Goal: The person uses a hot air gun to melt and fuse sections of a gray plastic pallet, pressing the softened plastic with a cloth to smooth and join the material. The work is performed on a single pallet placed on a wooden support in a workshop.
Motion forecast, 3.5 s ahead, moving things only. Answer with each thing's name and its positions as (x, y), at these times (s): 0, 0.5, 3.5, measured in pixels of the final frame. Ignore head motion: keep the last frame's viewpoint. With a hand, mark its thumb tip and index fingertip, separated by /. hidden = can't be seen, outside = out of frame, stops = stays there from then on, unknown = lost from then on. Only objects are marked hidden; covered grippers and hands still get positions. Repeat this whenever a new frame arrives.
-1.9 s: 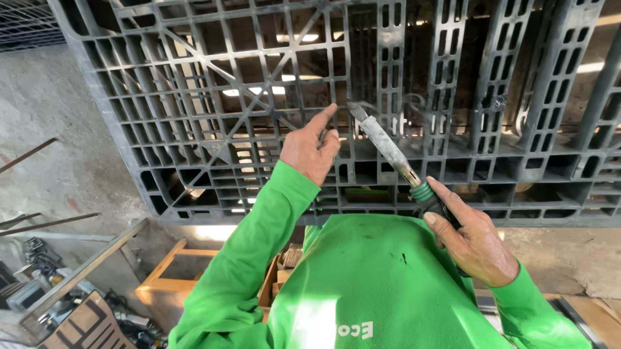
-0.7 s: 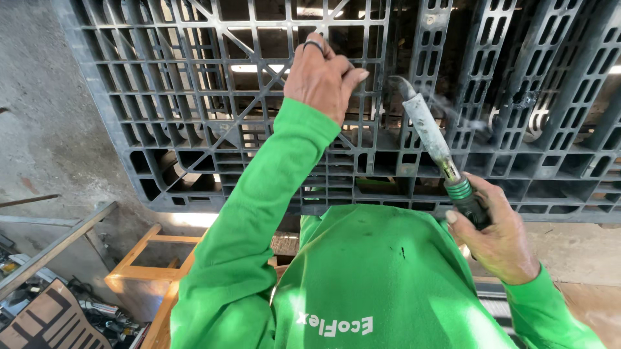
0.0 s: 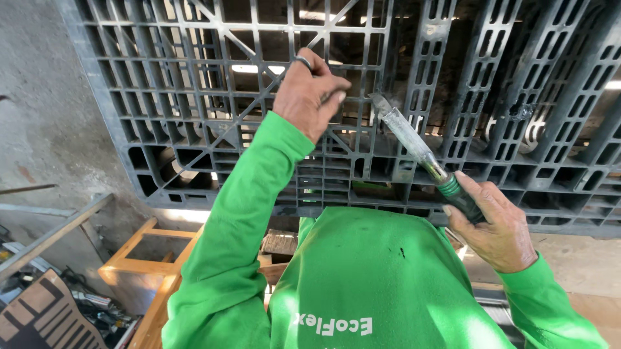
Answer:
green-handled plastic welding iron: (429, 161) (425, 158) (476, 121)
left hand: (347, 96)/(346, 86) (341, 109)/(353, 93) (310, 17)/(310, 15)
right hand: (448, 211)/(459, 172) (448, 205)/(456, 169) (501, 162)/(498, 128)

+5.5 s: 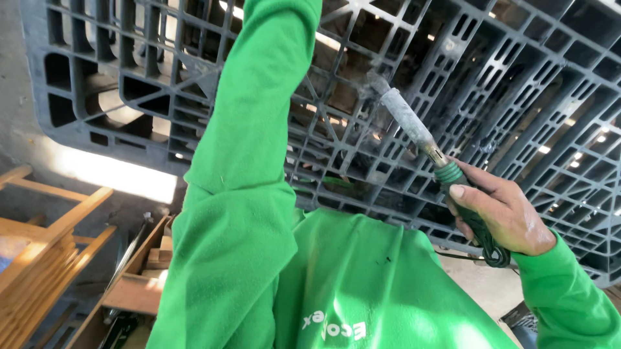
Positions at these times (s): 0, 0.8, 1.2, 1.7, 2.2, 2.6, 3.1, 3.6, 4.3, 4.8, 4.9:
green-handled plastic welding iron: (431, 151) (442, 148) (470, 148) (486, 123) (479, 125) (480, 114) (461, 98) (495, 105) (434, 83) (436, 85) (438, 80)
small crumpled gray cloth: hidden hidden hidden outside outside outside (327, 41) (323, 50) (311, 42) stops
right hand: (460, 197)/(445, 171) (464, 216)/(472, 154) (502, 183)/(508, 181) (510, 114)/(517, 125) (507, 115)/(514, 118) (507, 106)/(511, 101) (502, 104)/(503, 90) (506, 109)/(506, 83) (504, 98)/(477, 62) (487, 76)/(506, 91) (490, 61)/(528, 91)

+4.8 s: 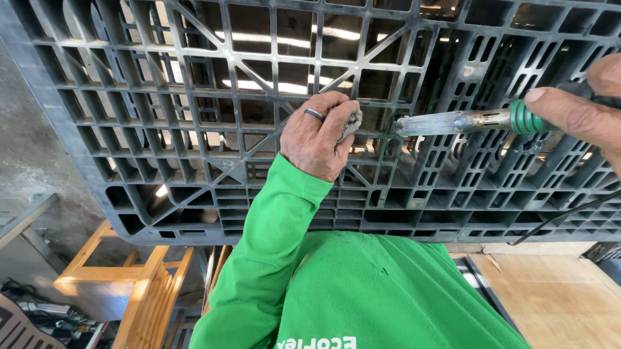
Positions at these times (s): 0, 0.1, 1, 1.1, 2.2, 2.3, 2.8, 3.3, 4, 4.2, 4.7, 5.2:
green-handled plastic welding iron: (482, 120) (484, 119) (494, 154) (473, 181) (438, 195) (432, 212) (424, 213) (417, 211) (474, 188) (490, 149) (496, 153) (489, 153)
small crumpled gray cloth: (351, 123) (352, 122) (330, 129) (327, 123) (333, 150) (335, 156) (331, 155) (327, 149) stops
left hand: (351, 132)/(355, 104) (351, 131)/(354, 105) (335, 131)/(336, 114) (331, 126)/(331, 109) (337, 157)/(335, 136) (337, 157)/(337, 137) (334, 158)/(334, 136) (331, 156)/(331, 131) stops
right hand: (540, 108)/(563, 120) (541, 97)/(591, 124) (543, 203)/(544, 158) (508, 242)/(499, 202) (473, 247)/(462, 211) (472, 246)/(460, 209) (460, 254)/(447, 220) (435, 262)/(432, 227) (527, 229)/(506, 208) (547, 193)/(531, 176) (552, 171)/(535, 152) (557, 184)/(538, 165)

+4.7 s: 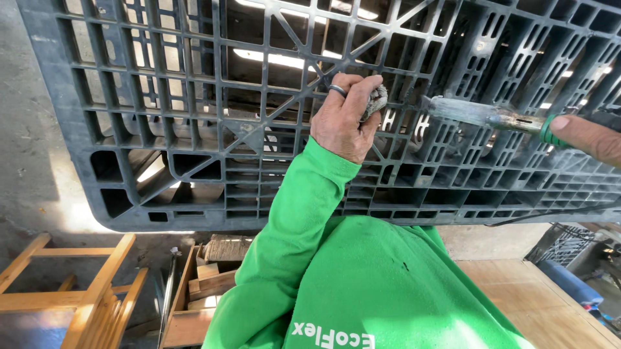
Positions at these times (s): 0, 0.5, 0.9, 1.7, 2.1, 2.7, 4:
green-handled plastic welding iron: (514, 122) (506, 123) (498, 128) (474, 168) (469, 158) (454, 165) (479, 178)
small crumpled gray cloth: (376, 100) (376, 102) (376, 105) (372, 109) (368, 112) (340, 106) (469, 105)
left hand: (375, 115)/(377, 79) (375, 115)/(380, 81) (374, 111)/(384, 84) (369, 115)/(379, 89) (366, 116)/(376, 90) (348, 119)/(333, 84) (464, 122)/(445, 115)
right hand: (568, 134)/(551, 118) (571, 147)/(552, 132) (574, 155)/(534, 135) (521, 206)/(502, 176) (510, 188)/(492, 162) (504, 193)/(480, 167) (504, 226)/(484, 191)

